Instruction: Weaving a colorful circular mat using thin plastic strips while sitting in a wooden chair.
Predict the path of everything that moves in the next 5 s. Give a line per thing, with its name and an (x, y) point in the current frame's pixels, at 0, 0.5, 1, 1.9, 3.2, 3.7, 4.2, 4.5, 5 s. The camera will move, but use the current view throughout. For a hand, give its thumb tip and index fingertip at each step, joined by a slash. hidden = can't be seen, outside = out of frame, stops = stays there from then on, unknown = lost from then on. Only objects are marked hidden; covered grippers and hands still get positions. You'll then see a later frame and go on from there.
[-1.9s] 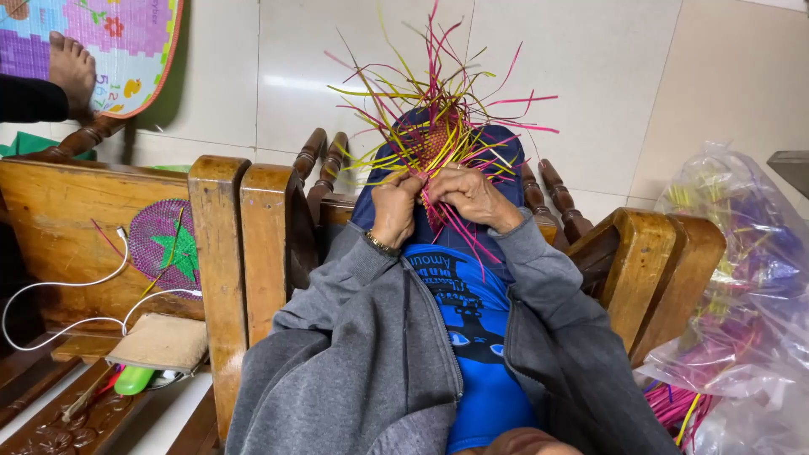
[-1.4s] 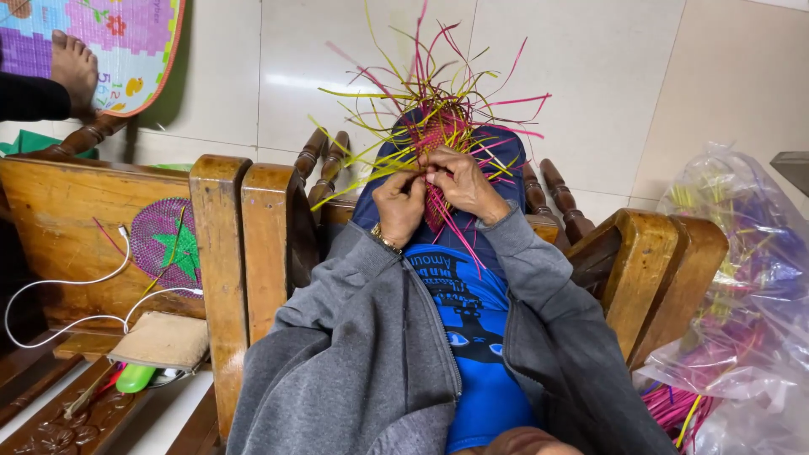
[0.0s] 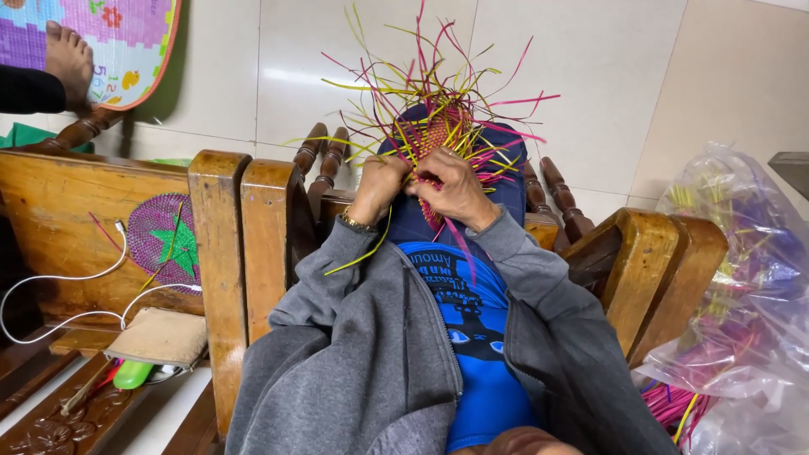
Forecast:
left hand: (402, 161)/(405, 168) (418, 166)/(427, 171) (422, 170)/(427, 167) (423, 171)/(431, 173) (425, 172)/(432, 172) (417, 166)/(422, 161) (415, 167)/(421, 162) (420, 161)/(427, 165) (424, 166)/(430, 166)
right hand: (409, 184)/(416, 174) (441, 148)/(448, 156) (420, 160)/(420, 157) (449, 152)/(443, 153) (434, 172)/(429, 173) (428, 151)/(425, 150) (424, 176)/(419, 175) (434, 183)/(435, 183) (429, 170)/(426, 161)

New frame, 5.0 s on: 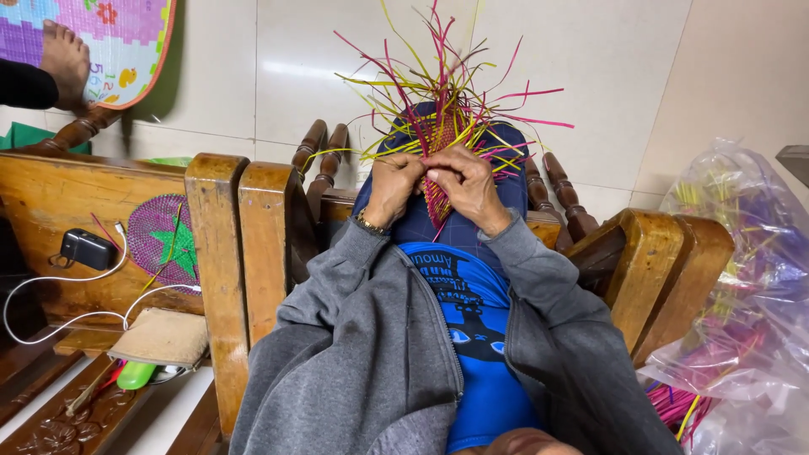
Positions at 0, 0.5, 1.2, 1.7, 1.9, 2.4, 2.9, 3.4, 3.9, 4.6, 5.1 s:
left hand: (422, 165)/(427, 164) (416, 164)/(423, 164) (430, 167)/(432, 163) (420, 164)/(422, 159) (417, 161)/(421, 162) (425, 158)/(423, 163) (431, 151)/(428, 155) (441, 154)/(435, 157) (439, 153)/(434, 155) (427, 165)/(430, 174) (434, 168)/(437, 165)
right hand: (426, 170)/(423, 161) (420, 182)/(419, 185) (437, 152)/(435, 155) (417, 163)/(416, 159) (413, 194)/(408, 194) (390, 226)/(387, 223) (397, 202)/(382, 202) (379, 232)/(393, 245) (368, 255)/(388, 241) (352, 237)/(364, 221) (355, 241)/(368, 237)

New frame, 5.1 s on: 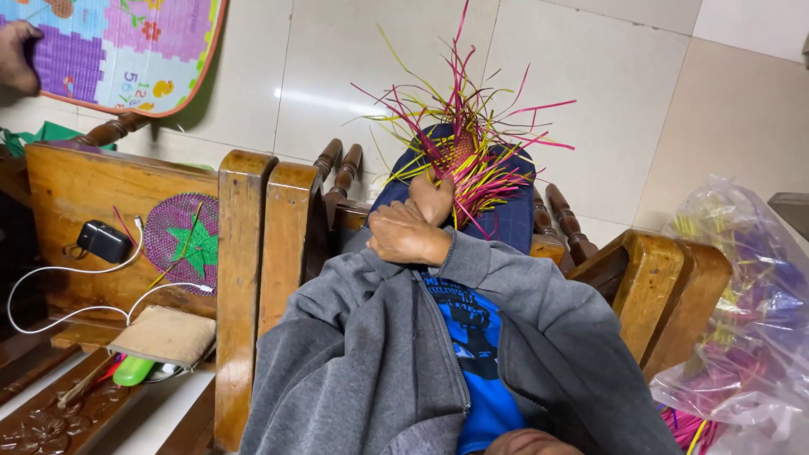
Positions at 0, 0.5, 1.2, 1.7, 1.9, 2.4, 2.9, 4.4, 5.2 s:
left hand: (449, 180)/(451, 178) (446, 183)/(445, 179) (443, 177)/(442, 177) (440, 179)/(442, 172) (439, 176)/(442, 172) (445, 177)/(446, 170) (440, 176)/(444, 173) (435, 176)/(440, 177) (431, 170)/(434, 173)
right hand: (372, 239)/(384, 237) (375, 231)/(381, 235) (383, 234)/(385, 233) (458, 168)/(462, 167) (449, 175)/(448, 170) (451, 172)/(448, 165) (453, 178)/(449, 176) (433, 183)/(424, 182) (440, 175)/(439, 177)

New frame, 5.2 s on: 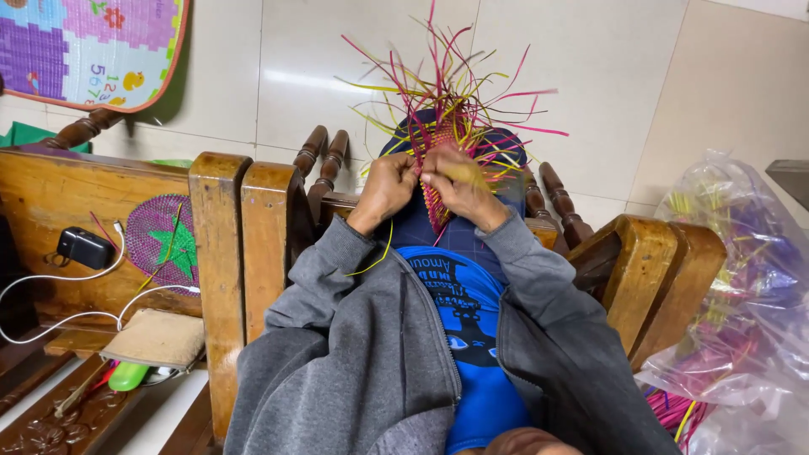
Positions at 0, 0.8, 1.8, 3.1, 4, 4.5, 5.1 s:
right hand: (423, 173)/(421, 175) (444, 150)/(453, 157) (423, 161)/(424, 152) (444, 179)/(428, 170) (443, 166)/(433, 165) (440, 162)/(437, 159) (458, 173)/(445, 170)

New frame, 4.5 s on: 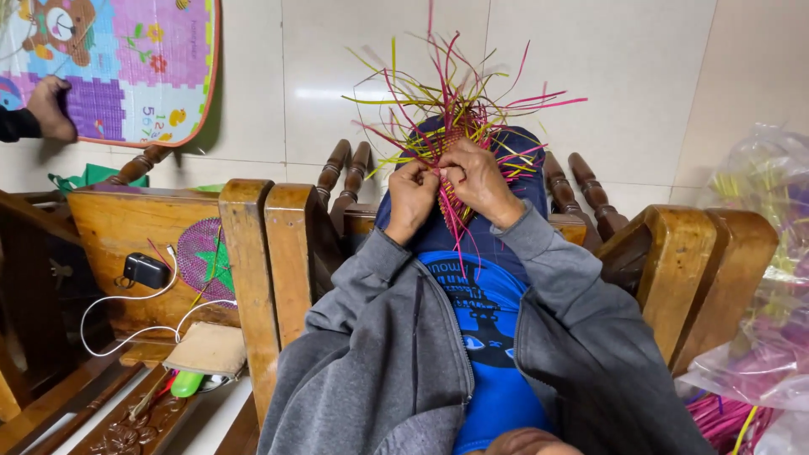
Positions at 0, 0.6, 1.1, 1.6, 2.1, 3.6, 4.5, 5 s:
right hand: (442, 167)/(439, 165) (460, 177)/(446, 175) (452, 163)/(449, 169) (453, 177)/(441, 170) (450, 183)/(438, 189) (447, 174)/(445, 162) (441, 165)/(431, 168) (437, 160)/(429, 166)

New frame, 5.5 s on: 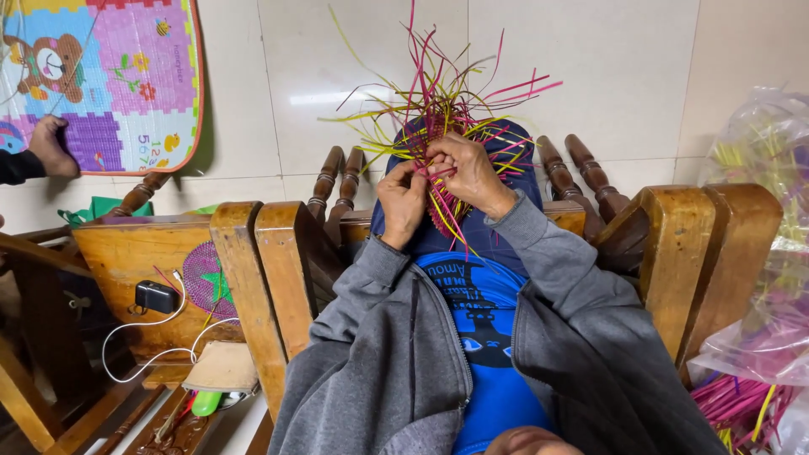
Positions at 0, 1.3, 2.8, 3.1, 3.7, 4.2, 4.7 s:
left hand: (421, 172)/(423, 166) (422, 170)/(416, 165) (421, 177)/(422, 168) (420, 166)/(422, 164) (411, 166)/(418, 176) (421, 173)/(421, 173) (403, 167)/(410, 173)
right hand: (428, 162)/(425, 157) (424, 163)/(427, 163) (429, 166)/(418, 162) (428, 168)/(424, 170) (418, 175)/(412, 163) (421, 156)/(419, 156) (422, 187)/(425, 192)

